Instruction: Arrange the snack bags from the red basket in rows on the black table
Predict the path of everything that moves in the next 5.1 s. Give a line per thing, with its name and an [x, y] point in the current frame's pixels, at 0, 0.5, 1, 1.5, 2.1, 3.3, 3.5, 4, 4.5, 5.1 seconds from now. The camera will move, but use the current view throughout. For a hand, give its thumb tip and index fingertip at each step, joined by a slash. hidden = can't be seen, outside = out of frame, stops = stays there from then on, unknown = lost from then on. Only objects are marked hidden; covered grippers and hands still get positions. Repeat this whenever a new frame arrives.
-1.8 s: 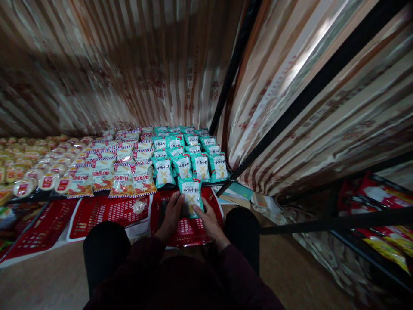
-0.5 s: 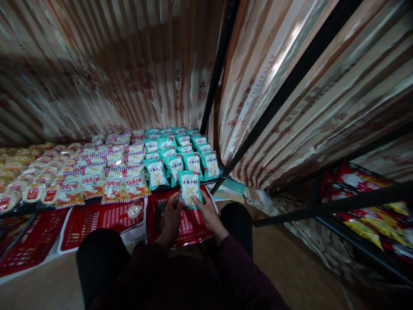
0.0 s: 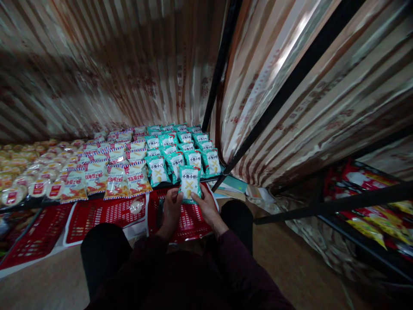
teal and white snack bag: [190, 184] [190, 182] [188, 188] [181, 188] [188, 197] [182, 190] [179, 189] [181, 185] [187, 186] [185, 186]
left hand: [181, 193]/[180, 191] [188, 197]/[187, 188] [188, 196]/[184, 187] [186, 196]/[184, 190] [188, 203]/[188, 196] [182, 198]/[183, 191] [179, 197]/[180, 191] [176, 196]/[179, 188] [182, 199]/[182, 190] [182, 203]/[179, 191]
right hand: [192, 193]/[194, 182] [191, 192]/[197, 180] [188, 200]/[192, 183] [182, 209]/[186, 188] [196, 180]/[194, 179] [192, 186]/[197, 178] [190, 191]/[190, 185] [186, 197]/[188, 185] [190, 196]/[193, 185] [190, 194]/[191, 184]

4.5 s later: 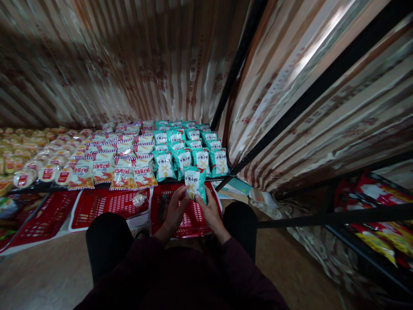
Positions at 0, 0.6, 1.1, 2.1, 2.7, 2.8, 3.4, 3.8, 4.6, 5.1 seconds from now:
teal and white snack bag: [194, 184] [191, 184] [189, 174] [187, 168] stops
left hand: [188, 197]/[188, 188] [187, 201]/[185, 188] [186, 191]/[184, 178] [182, 186]/[184, 174] [182, 184]/[183, 174] [182, 183]/[183, 173] [187, 182]/[183, 170] [187, 181]/[183, 170] stops
right hand: [197, 194]/[199, 184] [196, 192]/[197, 183] [194, 183]/[196, 172] [193, 178]/[194, 167] [185, 178]/[193, 165] [185, 178]/[192, 165] [191, 175]/[195, 162] [187, 172]/[194, 159] stops

